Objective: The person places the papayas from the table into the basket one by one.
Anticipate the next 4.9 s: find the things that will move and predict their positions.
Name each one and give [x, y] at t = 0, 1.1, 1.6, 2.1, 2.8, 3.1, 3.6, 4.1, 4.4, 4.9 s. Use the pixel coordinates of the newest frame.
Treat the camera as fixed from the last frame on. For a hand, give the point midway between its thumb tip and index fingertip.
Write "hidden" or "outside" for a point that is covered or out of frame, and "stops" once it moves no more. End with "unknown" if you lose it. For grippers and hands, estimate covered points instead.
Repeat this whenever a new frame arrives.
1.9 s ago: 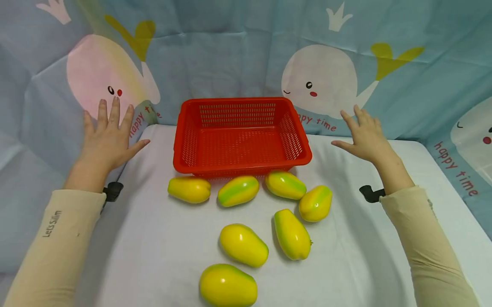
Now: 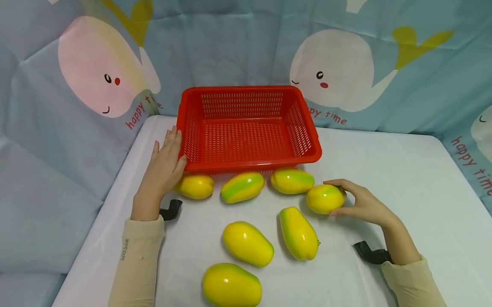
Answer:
yellow-green papaya: [325, 199] [332, 182] [331, 167] [313, 154] [286, 142] [275, 140] [270, 144] [273, 149] stops
right hand: [325, 200] [333, 182] [331, 166] [313, 154] [285, 138] [273, 137] [268, 142] [269, 144] [273, 141] [287, 175]

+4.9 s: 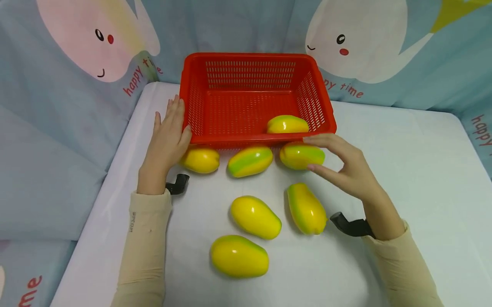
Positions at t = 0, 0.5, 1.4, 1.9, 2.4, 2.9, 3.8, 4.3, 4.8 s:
yellow-green papaya: [240, 257] [240, 257] [240, 250] [242, 244] [255, 231] [259, 226] [263, 231] [275, 224] [289, 209]
yellow-green papaya: [256, 217] [256, 217] [256, 212] [259, 208] [263, 195] stops
right hand: [303, 156] [280, 240] [242, 262] [244, 251] [256, 238] [260, 234] [268, 240] [283, 234] [298, 219]

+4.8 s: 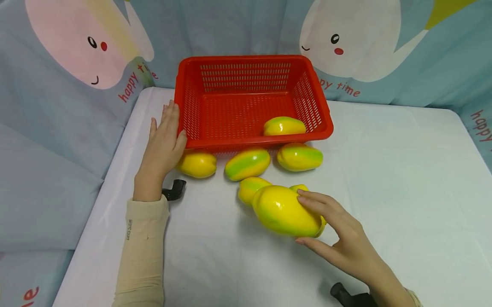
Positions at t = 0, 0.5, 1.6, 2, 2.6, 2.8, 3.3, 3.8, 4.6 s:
yellow-green papaya: [288, 211] [293, 197] [303, 154] [306, 137] [303, 112] [302, 106] [293, 99] [288, 101] [284, 108]
right hand: [296, 222] [302, 208] [313, 163] [314, 144] [309, 116] [306, 109] [295, 100] [289, 100] [284, 97]

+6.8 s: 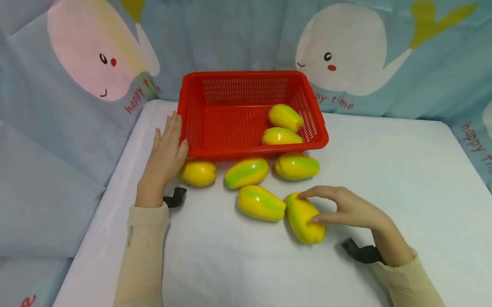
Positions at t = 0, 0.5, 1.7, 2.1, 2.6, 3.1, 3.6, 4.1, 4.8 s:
yellow-green papaya: [304, 218] [310, 219] [311, 204] [311, 204] [311, 204] [312, 203] [313, 200] [307, 186] [291, 163]
right hand: [302, 212] [301, 218] [310, 204] [306, 207] [307, 207] [310, 206] [312, 202] [308, 190] [293, 166]

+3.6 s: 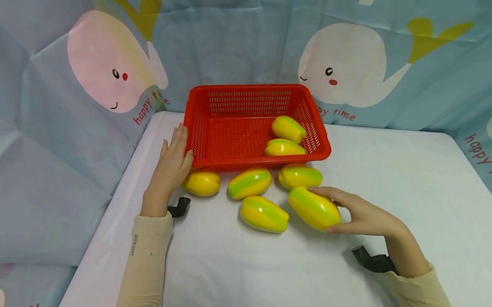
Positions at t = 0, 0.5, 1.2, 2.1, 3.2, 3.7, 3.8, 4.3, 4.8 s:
yellow-green papaya: [315, 210] [309, 196] [293, 173] [270, 142] [244, 137] stops
right hand: [314, 211] [310, 199] [295, 175] [270, 140] [256, 142] [272, 141] [288, 144] [335, 146] [326, 157]

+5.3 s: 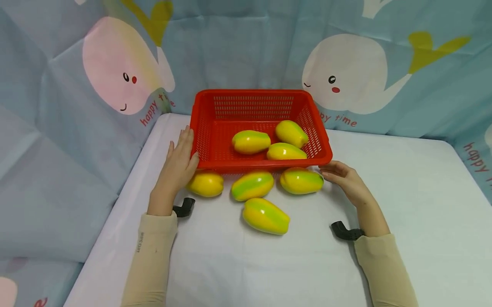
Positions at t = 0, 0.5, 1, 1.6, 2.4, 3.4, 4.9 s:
yellow-green papaya: [301, 181] [303, 184] [304, 186] [303, 185] [326, 179] [360, 159] [318, 140]
right hand: [318, 169] [309, 179] [305, 182] [302, 183] [326, 178] [360, 159] [320, 140]

